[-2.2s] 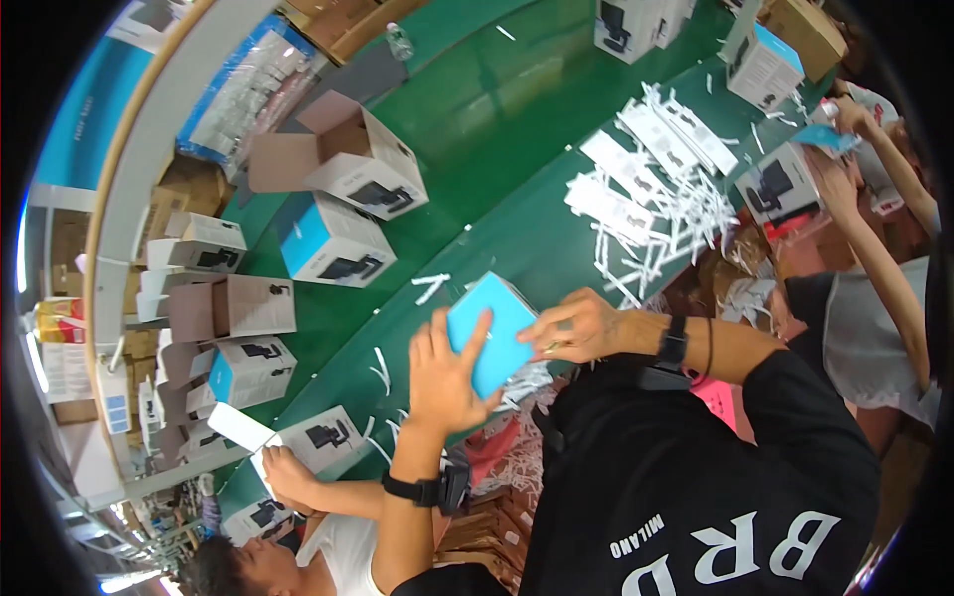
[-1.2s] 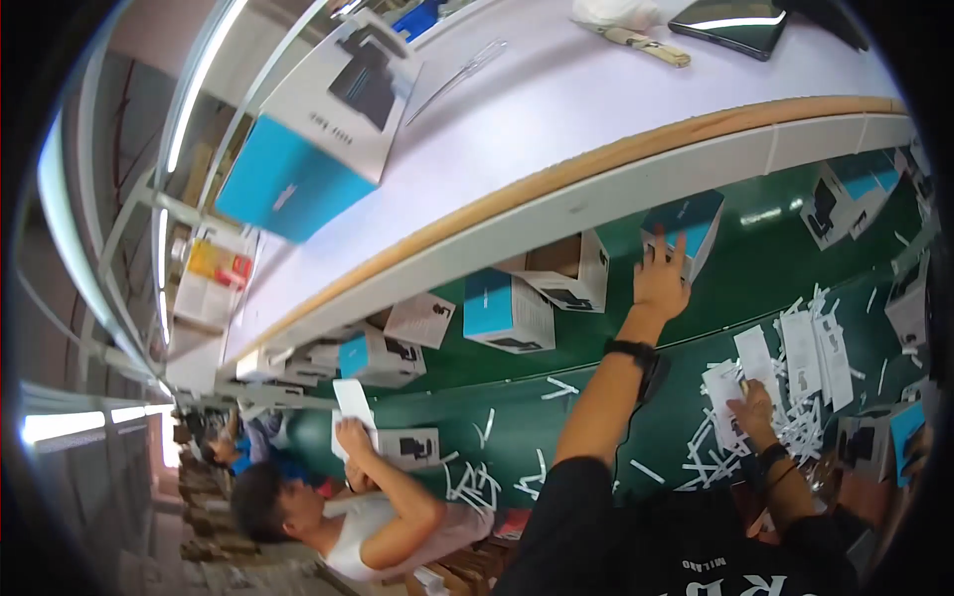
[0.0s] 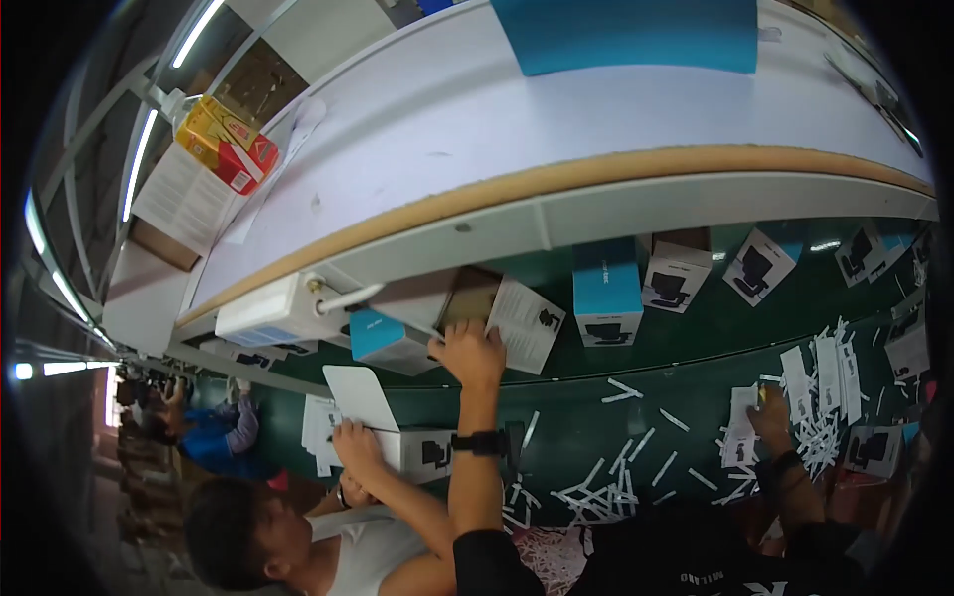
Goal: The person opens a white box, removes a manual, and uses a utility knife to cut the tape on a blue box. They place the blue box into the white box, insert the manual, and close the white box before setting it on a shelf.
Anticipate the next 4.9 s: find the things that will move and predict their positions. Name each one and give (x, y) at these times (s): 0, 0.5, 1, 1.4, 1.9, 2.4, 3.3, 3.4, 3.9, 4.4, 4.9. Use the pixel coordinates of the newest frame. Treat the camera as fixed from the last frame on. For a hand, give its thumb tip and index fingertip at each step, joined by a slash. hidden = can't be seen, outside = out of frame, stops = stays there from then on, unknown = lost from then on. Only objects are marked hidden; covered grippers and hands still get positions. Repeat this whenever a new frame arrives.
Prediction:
yellow utility knife: (762, 395) (431, 297) (731, 382) (734, 412) (877, 416) (661, 480) (679, 488) (682, 490) (747, 548) (705, 483) (723, 492)
white product box with blue lid: (507, 320) (466, 460) (572, 461) (663, 445) (689, 473) (689, 473) (689, 473) (689, 473) (689, 473) (655, 480) (656, 487)
white folded paper manual: (741, 426) (741, 426) (741, 426) (701, 429) (807, 426) (636, 411) (634, 441) (634, 437) (606, 472) hidden hidden
left hand: (493, 334)/(480, 328) (500, 477)/(497, 483) (588, 500)/(586, 503) (659, 489)/(658, 492) (670, 526)/(671, 520) (621, 514)/(598, 484) (627, 467)/(629, 406) (625, 462)/(641, 419) (606, 460)/(626, 463) (676, 525)/(686, 485) (678, 526)/(680, 493)
right hand: (754, 409)/(763, 394) (437, 316)/(414, 276) (700, 393)/(715, 375) (721, 427)/(733, 420) (841, 427)/(840, 394) (651, 478)/(660, 448) (643, 506)/(658, 458) (646, 511)/(658, 463) (727, 561)/(740, 521) (686, 497)/(707, 471) (718, 500)/(726, 488)

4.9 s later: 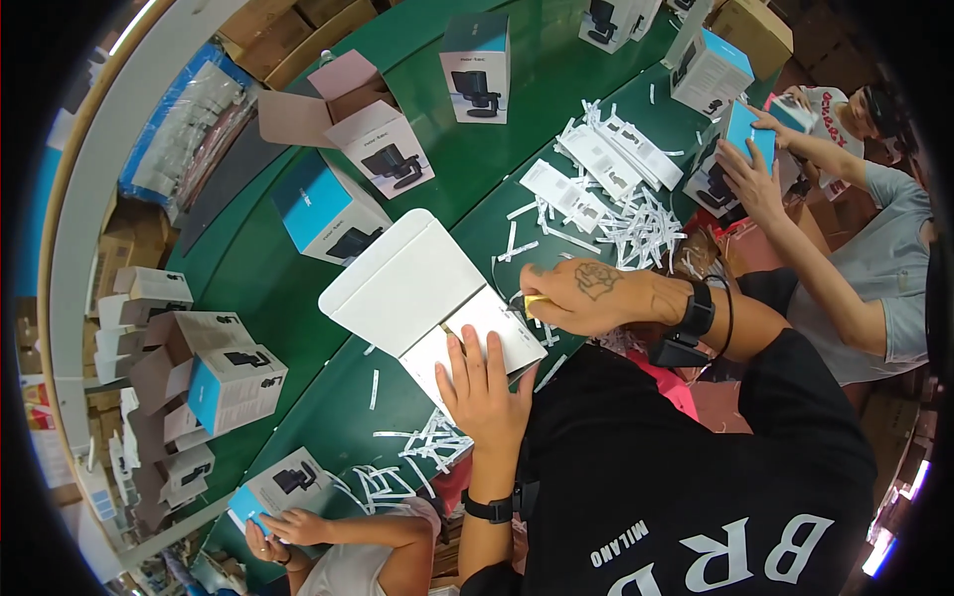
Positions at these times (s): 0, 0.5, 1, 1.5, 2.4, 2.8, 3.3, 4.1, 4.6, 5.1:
yellow utility knife: (534, 302) (527, 316) (516, 307) (502, 316) (445, 379) (432, 388) (406, 428) (491, 429) (539, 445) (480, 424)
white product box with blue lid: (470, 346) (465, 350) (460, 353) (449, 364) (441, 370) (440, 365) (446, 367) (434, 408) (434, 426) (416, 430)
left hand: (530, 364)/(490, 334) (526, 372)/(490, 342) (523, 375)/(487, 346) (519, 378)/(479, 348) (496, 399)/(490, 394) (497, 399)/(494, 395) (495, 405)/(490, 400) (457, 443)/(459, 416) (462, 447)/(455, 415) (460, 448)/(447, 419)
right hand: (533, 313)/(537, 297) (524, 324)/(535, 322) (519, 314)/(531, 306) (500, 330)/(512, 307) (449, 388)/(442, 368) (432, 401)/(429, 381) (416, 439)/(417, 413) (497, 440)/(497, 426) (516, 440)/(531, 453) (476, 439)/(496, 425)

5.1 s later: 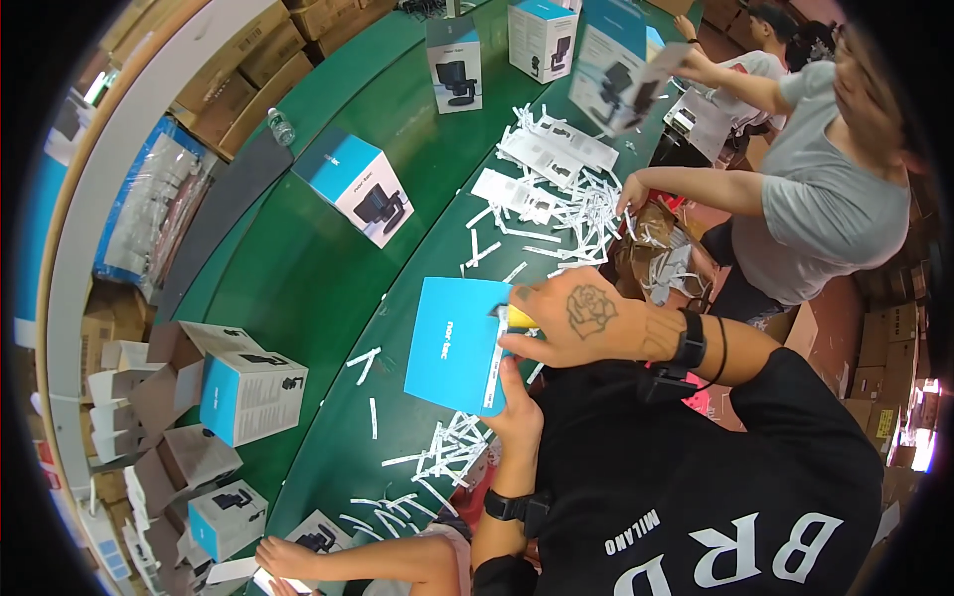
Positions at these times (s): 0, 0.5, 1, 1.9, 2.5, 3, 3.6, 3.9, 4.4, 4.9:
yellow utility knife: (517, 316) (538, 282) (512, 353) (524, 356) (499, 387) (551, 287) (523, 328) (482, 345) (512, 217) (522, 207)
white product box with blue lid: (459, 344) (455, 362) (438, 385) (430, 377) (442, 372) (318, 274) (342, 223) stops
white product box with blue lid: (252, 396) (252, 396) (252, 396) (252, 396) (252, 396) (252, 396) (236, 378) (243, 330) (271, 236) (271, 236)
white product box with blue lid: (206, 352) (206, 352) (206, 352) (206, 352) (206, 352) (206, 352) (206, 352) (206, 352) (212, 360) (431, 393)
white folded paper manual: (514, 195) (514, 195) (514, 195) (514, 195) (514, 195) (514, 195) (514, 195) (514, 195) (490, 203) (505, 229)
left hand: (503, 360)/(483, 339) (491, 385)/(472, 374) (444, 415)/(406, 424) (435, 440)/(429, 417) (437, 409)/(382, 364) (320, 286)/(263, 279) (231, 406)/(232, 397) (281, 310)/(279, 341) (215, 378)/(210, 385) (443, 505)/(445, 494)
right hand: (517, 331)/(531, 314) (532, 325)/(504, 278) (497, 371)/(485, 355) (509, 357)/(479, 361) (480, 404)/(462, 393) (547, 306)/(539, 289) (531, 343)/(522, 345) (501, 357)/(496, 359) (511, 250)/(515, 223) (518, 224)/(533, 208)

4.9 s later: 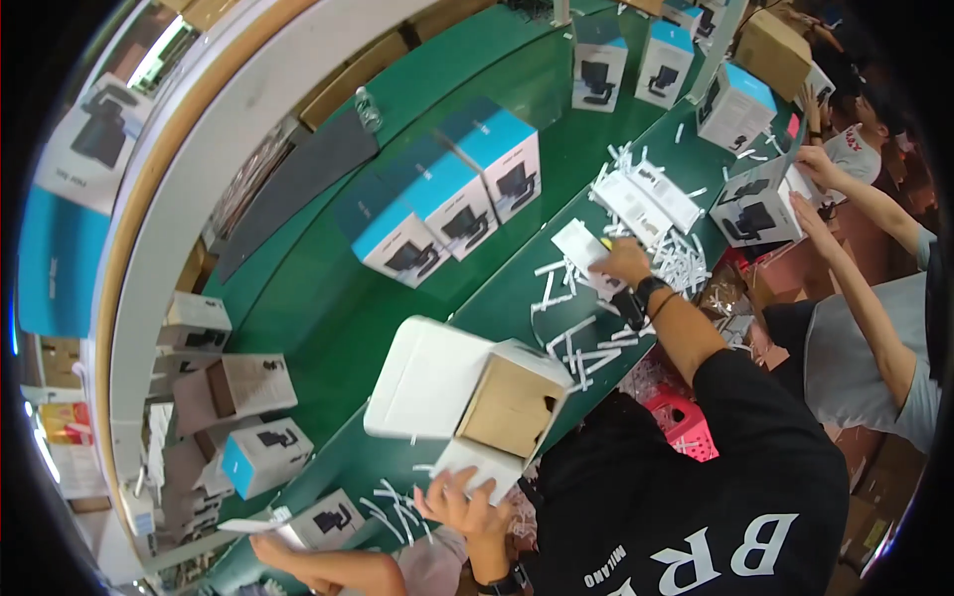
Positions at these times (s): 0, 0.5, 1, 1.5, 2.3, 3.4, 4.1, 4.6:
yellow utility knife: (608, 243) (645, 255) (675, 353) (475, 523) (552, 419) (562, 406) (474, 469) (465, 495)
white product box with blue lid: (507, 405) (521, 424) (508, 487) (508, 487) (499, 452) (512, 440) (484, 464) (494, 449)
white folded paper manual: (587, 256) (618, 233) (451, 421) (432, 468) hidden hidden hidden hidden
left hand: (491, 492)/(496, 484) (483, 497)/(479, 479) (479, 471)/(460, 461) (475, 494)/(464, 501) (557, 463)/(503, 436) (566, 447)/(523, 419) (539, 485)/(539, 471) (542, 487)/(542, 475)
right hand: (601, 258)/(617, 245) (631, 266)/(647, 262) (645, 372)/(655, 353) (470, 520)/(421, 467) (552, 430)/(557, 392) (566, 433)/(591, 407) (470, 470)/(483, 449) (469, 506)/(467, 487)

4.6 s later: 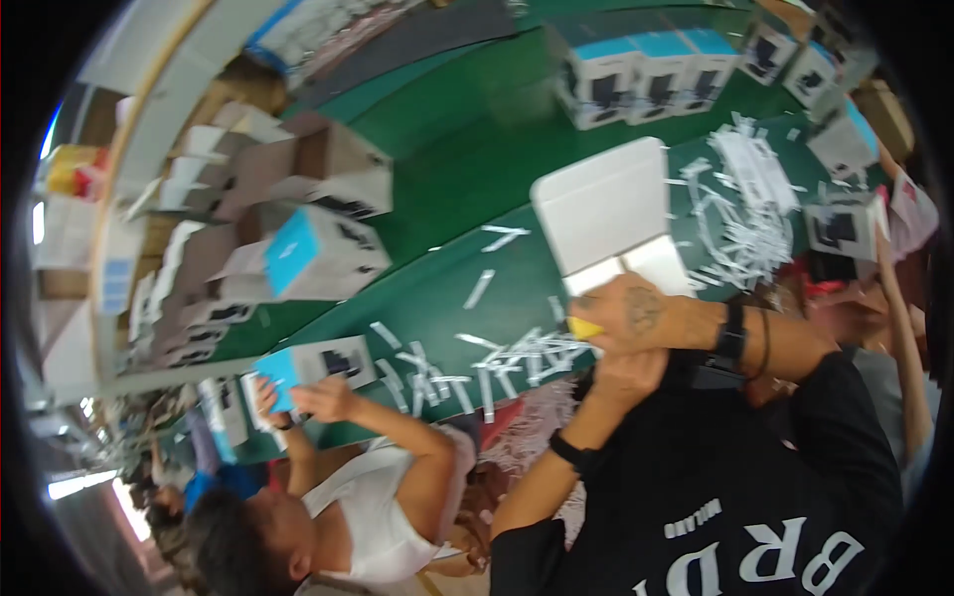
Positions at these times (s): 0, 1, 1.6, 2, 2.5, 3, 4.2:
yellow utility knife: (581, 326) (711, 323) (690, 322) (700, 322) (691, 275) (698, 267) (678, 319)
white product box with blue lid: (626, 283) (641, 290) (623, 288) (631, 276) (615, 280) (618, 285) (592, 294)
left hand: (648, 349)/(655, 332) (642, 322)/(648, 315) (634, 323)/(638, 312) (656, 312)/(666, 310) (650, 316)/(650, 306) (641, 331)/(628, 328) (626, 330)/(622, 281)
right hand: (583, 341)/(587, 318) (721, 323)/(719, 322) (689, 314)/(690, 336) (677, 310)/(677, 320) (677, 305)/(682, 284) (688, 309)/(668, 251) (660, 316)/(653, 298)

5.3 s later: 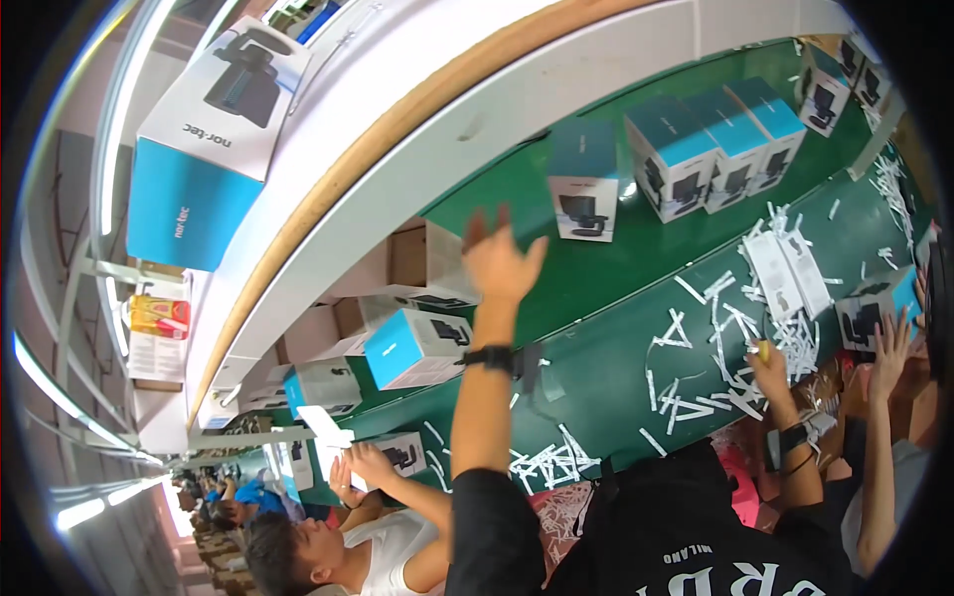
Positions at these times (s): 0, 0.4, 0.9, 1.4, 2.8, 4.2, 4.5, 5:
yellow utility knife: (762, 352) (767, 328) (771, 299) (776, 308) (784, 303) (671, 451) (622, 441) (630, 482)
white product box with blue lid: (419, 349) (430, 356) (503, 285) (499, 285) hidden hidden hidden hidden
white product box with blue lid: (429, 262) (429, 262) (429, 262) (429, 262) (461, 265) (619, 430) (591, 470) (576, 477)
left hand: (541, 242)/(501, 205) (401, 372)/(401, 376) (483, 290)/(436, 303) (505, 321)/(517, 245) (448, 247)/(438, 224) (562, 507)/(539, 466) (558, 520)/(536, 483) (608, 520)/(578, 482)
right hand: (752, 358)/(754, 346) (768, 309)/(786, 275) (762, 312)/(780, 279) (767, 320)/(786, 285) (780, 300)/(784, 286) (636, 445)/(645, 428) (589, 459)/(616, 420) (630, 487)/(628, 473)

